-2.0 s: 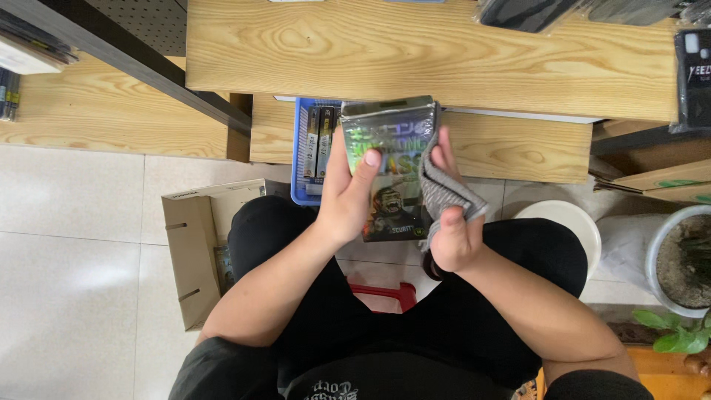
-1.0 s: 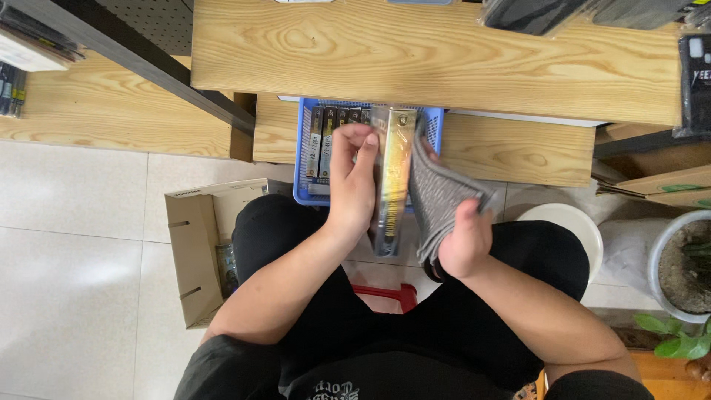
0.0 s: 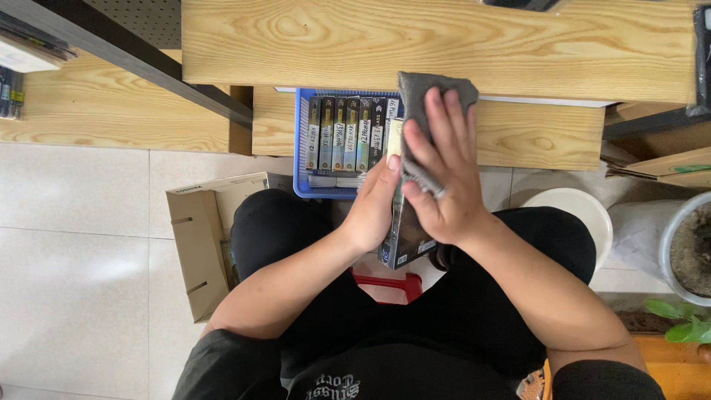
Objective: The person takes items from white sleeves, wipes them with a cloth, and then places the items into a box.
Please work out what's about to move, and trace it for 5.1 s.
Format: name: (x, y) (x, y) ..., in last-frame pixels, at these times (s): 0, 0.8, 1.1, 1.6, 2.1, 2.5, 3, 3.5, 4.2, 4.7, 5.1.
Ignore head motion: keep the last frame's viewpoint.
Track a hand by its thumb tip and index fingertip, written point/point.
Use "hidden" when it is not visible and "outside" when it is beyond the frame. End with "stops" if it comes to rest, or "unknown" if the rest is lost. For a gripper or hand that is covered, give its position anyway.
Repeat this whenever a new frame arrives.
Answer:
holographic screen protector box: (409, 194) (370, 148) (403, 188) (425, 200) (353, 135) (401, 185) (434, 179) (427, 177) (421, 171) (420, 171) (436, 183)
gray cleaning cloth: (433, 124) (376, 193) (414, 154) (477, 129) (372, 209) (413, 160) (488, 135) (480, 172) (470, 196) (467, 191) (482, 155)
left hand: (390, 158)/(426, 157) (329, 100)/(387, 107) (377, 147)/(428, 159) (418, 172)/(440, 174) (314, 88)/(375, 98) (386, 145)/(412, 125) (415, 201)/(437, 133) (428, 219)/(432, 136) (432, 212)/(424, 131) (435, 206)/(425, 133) (436, 227)/(434, 143)
right hand: (407, 183)/(406, 120) (358, 250)/(336, 205) (390, 208)/(382, 148) (517, 101)/(470, 80) (352, 271)/(328, 224) (395, 215)/(391, 150) (505, 144)/(499, 96) (496, 210)/(462, 137) (509, 243)/(443, 194) (498, 232)/(442, 180) (505, 161)/(452, 130)

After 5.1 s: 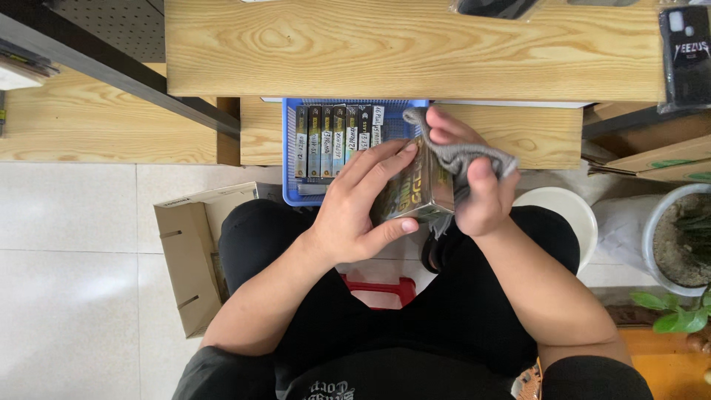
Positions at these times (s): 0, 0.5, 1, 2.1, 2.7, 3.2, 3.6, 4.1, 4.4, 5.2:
holographic screen protector box: (418, 187) (365, 143) (407, 199) (406, 185) (420, 199) (399, 179) (418, 196) (388, 174) (343, 141) (396, 188)
gray cleaning cloth: (461, 158) (461, 122) (453, 171) (460, 199) (467, 165) (442, 193) (457, 163) (464, 141) (357, 219) (457, 123)
left hand: (420, 229)/(415, 148) (371, 176)/(355, 107) (408, 242)/(414, 165) (410, 217)/(413, 147) (409, 239)/(424, 166) (412, 214)/(408, 147) (423, 235)/(421, 158) (372, 182)/(389, 126) (290, 116)/(351, 100) (402, 170)/(404, 140)
right hand: (481, 163)/(431, 135) (477, 119)/(468, 92) (482, 226)/(426, 163) (485, 266)/(439, 190) (483, 185)/(442, 139) (460, 246)/(422, 187) (476, 181)/(437, 147) (490, 133)/(485, 123) (347, 277)/(324, 229) (493, 113)/(470, 98)

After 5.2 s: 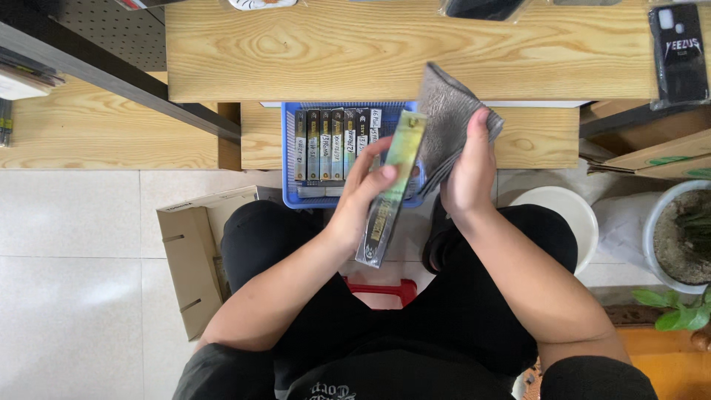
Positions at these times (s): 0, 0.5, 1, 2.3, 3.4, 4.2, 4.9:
holographic screen protector box: (391, 187) (374, 152) (347, 142) (364, 175) (388, 189) (331, 156) (373, 187)
gray cleaning cloth: (450, 122) (438, 146) (360, 204) (448, 144) (436, 141) (407, 177) (378, 209)
left hand: (395, 168)/(398, 140) (354, 139)/(348, 122) (301, 114)/(346, 102) (310, 137)/(368, 111) (371, 151)/(395, 155) (294, 112)/(331, 99) (328, 143)/(362, 118)
right hand: (485, 112)/(462, 98) (459, 136)/(439, 113) (343, 267)/(318, 222) (467, 111)/(473, 123) (422, 171)/(424, 118) (411, 198)/(387, 149) (376, 253)/(356, 210)

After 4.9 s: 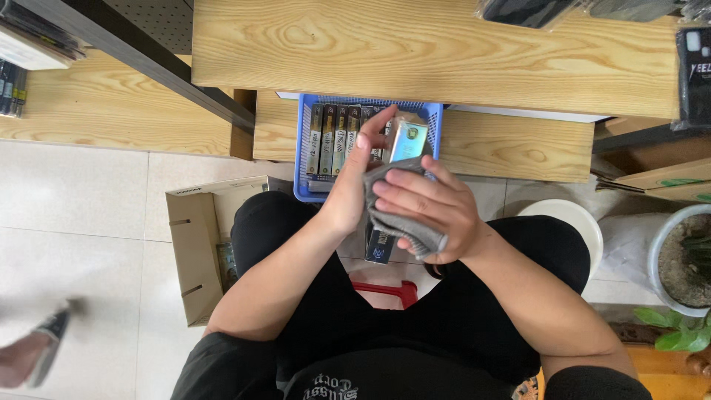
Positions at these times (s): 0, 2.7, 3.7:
holographic screen protector box: (397, 183) (344, 145) (402, 141)
gray cleaning cloth: (402, 206) (459, 186) (499, 146)
left hand: (357, 135)/(390, 114) (391, 173)/(375, 134) (398, 160)/(424, 140)
right hand: (398, 249)/(379, 205) (474, 172)/(464, 137) (471, 201)/(503, 117)

